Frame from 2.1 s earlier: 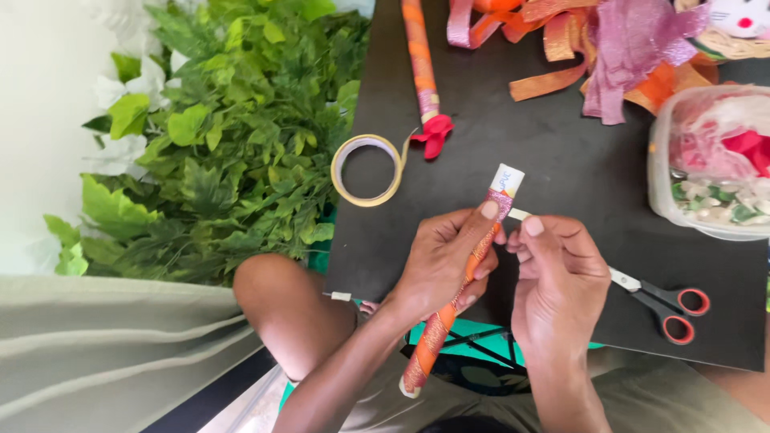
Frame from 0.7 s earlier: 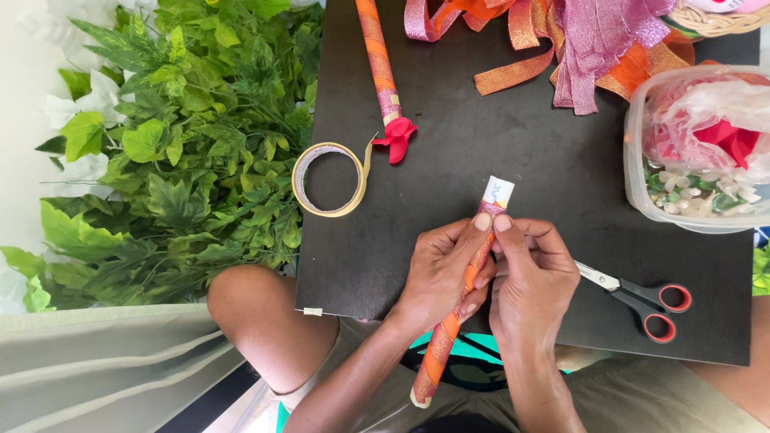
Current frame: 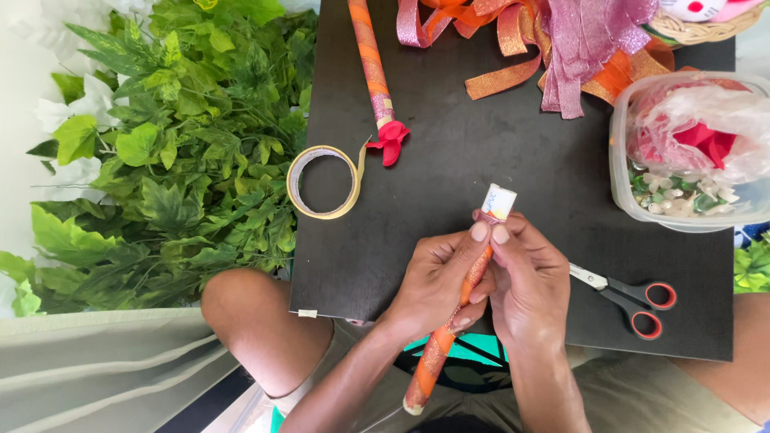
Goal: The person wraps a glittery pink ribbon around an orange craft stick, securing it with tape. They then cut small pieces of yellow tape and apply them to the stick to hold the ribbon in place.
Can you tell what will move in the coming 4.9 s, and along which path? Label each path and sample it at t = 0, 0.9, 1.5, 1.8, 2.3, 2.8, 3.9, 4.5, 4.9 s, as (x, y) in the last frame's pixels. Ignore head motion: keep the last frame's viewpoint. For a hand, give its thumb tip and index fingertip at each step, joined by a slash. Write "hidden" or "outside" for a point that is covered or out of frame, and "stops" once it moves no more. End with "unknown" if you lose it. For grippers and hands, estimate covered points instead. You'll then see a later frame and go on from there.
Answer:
orange ribbon-wrapped stick with white tip: (460, 300) (426, 315) (521, 235) (525, 147) (517, 137) (456, 174) stops
roll of yellow tape: (324, 182) (324, 182) (324, 182) (324, 182) (314, 203) (320, 418) (337, 377) stops
left hand: (483, 227)/(491, 275) (456, 202)/(479, 249) (452, 213)/(462, 184) (362, 217)/(302, 140) (351, 231)/(318, 147) outside/(339, 369) (353, 386)/(350, 343) (350, 376)/(350, 337) (348, 376)/(346, 336)
right hand: (500, 226)/(486, 236) (527, 238)/(511, 218) (537, 273)/(539, 260) (546, 181)/(571, 176) (533, 176)/(565, 137) (382, 355)/(375, 337) (330, 325)/(331, 320) (328, 320)/(331, 313) (328, 320)/(331, 312)

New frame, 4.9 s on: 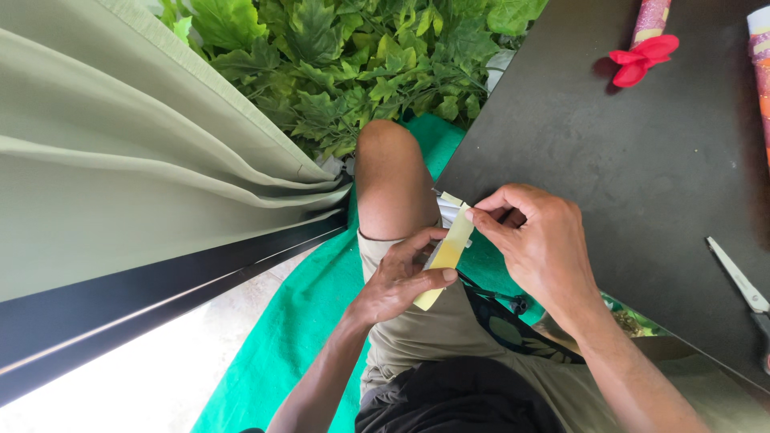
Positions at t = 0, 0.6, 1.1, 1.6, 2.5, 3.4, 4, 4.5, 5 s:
roll of yellow tape: (437, 269) (437, 271) (435, 274) (439, 278) (418, 306) (427, 300) (432, 296) stops
scissors with black and red handles: (758, 303) (758, 303) (758, 303) (758, 303) (758, 303) (758, 303) (733, 313) (652, 334) (557, 273)
left hand: (458, 279)/(455, 243) (456, 282)/(456, 247) (469, 238)/(471, 248) (471, 248)/(468, 254) (449, 284)/(446, 281) (467, 232)/(474, 251) (470, 221)/(464, 248) (469, 222)/(461, 244) (468, 223)/(473, 239)
right hand: (474, 217)/(478, 211) (472, 212)/(482, 209) (475, 212)/(490, 211) (474, 213)/(495, 213) (475, 214)/(494, 218) (634, 252)/(658, 255) (734, 356)/(757, 343) (655, 396)/(650, 380) (563, 309)/(606, 338)

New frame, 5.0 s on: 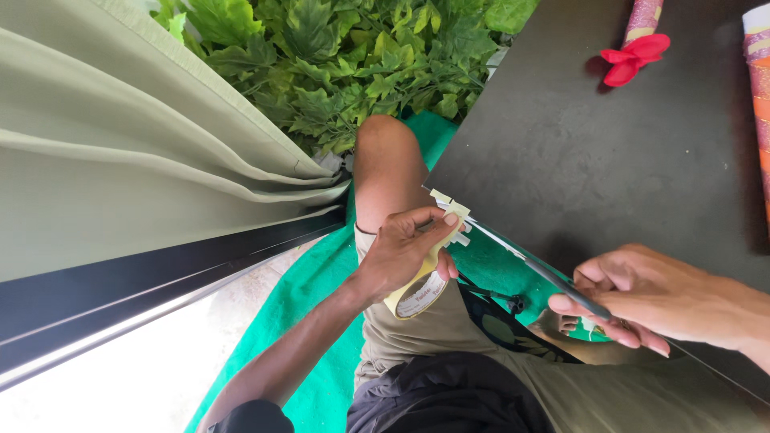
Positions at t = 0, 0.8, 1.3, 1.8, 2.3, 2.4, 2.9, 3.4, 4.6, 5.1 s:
roll of yellow tape: (416, 287) (416, 288) (408, 301) (433, 291) (438, 291) (437, 291) (437, 295) (437, 301) (426, 313) (455, 308)
scissors with black and red handles: (541, 269) (522, 255) (516, 262) (593, 240) (592, 235) (589, 236) (566, 299) (561, 284) (535, 276) (606, 272)
left hand: (457, 218)/(462, 235) (456, 216)/(463, 237) (448, 234)/(453, 251) (476, 225)/(476, 244) (482, 224)/(484, 245) (483, 221)/(484, 245) (479, 230)/(484, 250) (478, 230)/(481, 251) (473, 245)/(476, 265) (506, 244)/(507, 262)
right hand: (548, 306)/(590, 335) (523, 287)/(594, 295) (542, 301)/(599, 296) (620, 290)/(654, 297) (621, 285)/(643, 296) (613, 287)/(641, 300) (611, 345)/(620, 361) (585, 336)/(644, 337) (573, 315)/(622, 313) (625, 325)/(668, 331)

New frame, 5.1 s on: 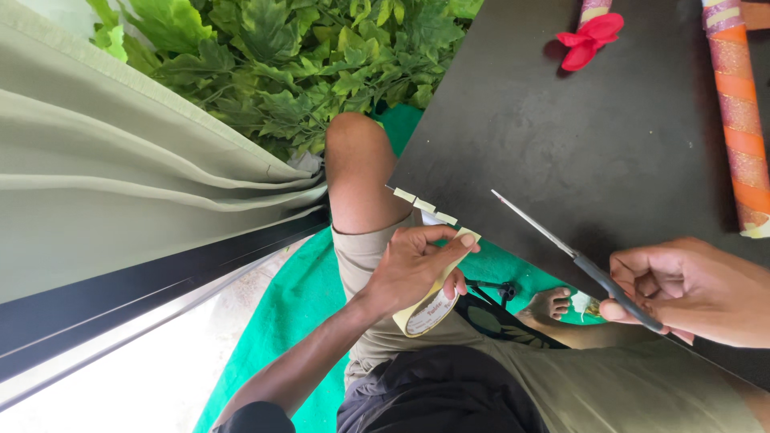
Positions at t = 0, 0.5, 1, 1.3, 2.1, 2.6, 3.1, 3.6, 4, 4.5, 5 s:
roll of yellow tape: (426, 306) (425, 304) (426, 309) (427, 307) (431, 308) (429, 308) (430, 308) (431, 309) (423, 317) (446, 315) (446, 314)
scissors with black and red handles: (579, 259) (574, 261) (564, 301) (553, 290) (584, 297) (553, 288) (532, 272) (536, 274) (536, 279) (596, 286) (592, 285)
left hand: (473, 238)/(477, 256) (473, 233)/(474, 256) (469, 231)/(474, 259) (470, 235)/(473, 257) (481, 233)/(478, 265) (468, 234)/(472, 258) (470, 240)/(473, 257) (473, 241)/(473, 257) (467, 254)/(468, 273) (494, 253)/(494, 270) (490, 245)/(490, 271)
right hand: (600, 310)/(643, 314) (592, 315)/(638, 314) (591, 349)/(625, 352) (568, 341)/(617, 349) (620, 341)/(658, 354) (576, 338)/(629, 339) (556, 320)/(617, 315) (555, 317)/(622, 311) (563, 325)/(620, 318) (655, 337)/(656, 340) (656, 330)/(646, 337)

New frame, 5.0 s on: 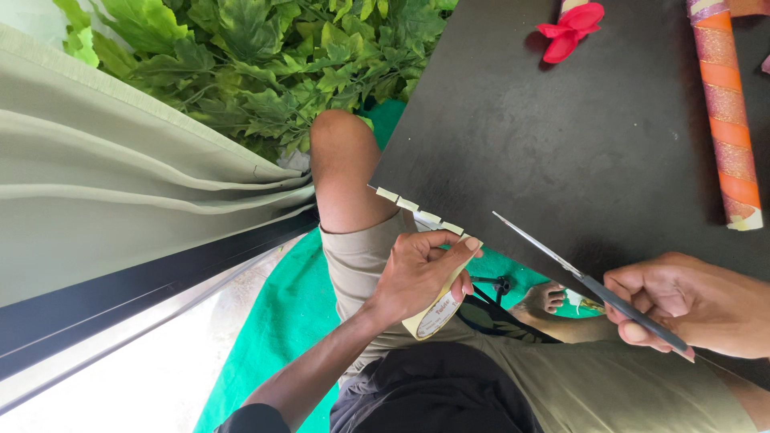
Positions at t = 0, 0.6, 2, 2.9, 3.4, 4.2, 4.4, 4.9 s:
roll of yellow tape: (433, 310) (436, 313) (437, 311) (433, 317) (451, 323) (459, 319) stops
scissors with black and red handles: (582, 278) (576, 292) (542, 282) (543, 288) (610, 282) (611, 290) (604, 299) (588, 316)
left hand: (476, 240)/(477, 266) (480, 232)/(482, 270) (474, 243)/(485, 269) (477, 251)/(485, 280) (501, 263)/(505, 291) (509, 245)/(510, 292) (507, 244)/(507, 291) (501, 255)/(505, 285)
right hand: (646, 322)/(636, 330) (602, 338)/(639, 338) (566, 330)/(627, 330) (568, 335)/(627, 329) (635, 334)/(686, 337) (635, 343)/(682, 349) (627, 352)/(678, 352) (612, 365)/(666, 364)

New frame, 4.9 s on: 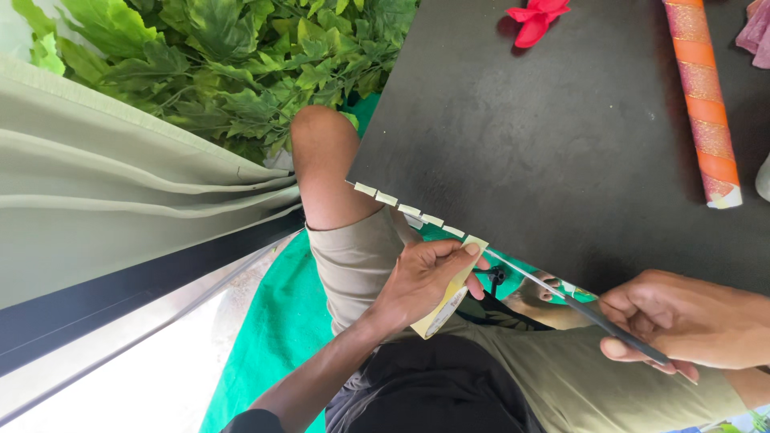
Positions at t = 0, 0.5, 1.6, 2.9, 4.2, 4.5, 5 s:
roll of yellow tape: (440, 308) (439, 308) (435, 321) (457, 317) stops
scissors with black and red handles: (570, 302) (545, 285) (546, 296) (593, 294) (584, 313) (559, 299) (560, 297)
left hand: (479, 245)/(485, 274) (478, 245)/(486, 275) (477, 268)/(484, 286) (507, 251)/(499, 292) (498, 259)/(507, 281) stops
right hand: (594, 349)/(648, 346) (568, 335)/(629, 326) (573, 346)/(627, 332) (618, 345)/(661, 347) (604, 361)/(663, 354) (579, 352)/(643, 347) (582, 348)/(644, 344)

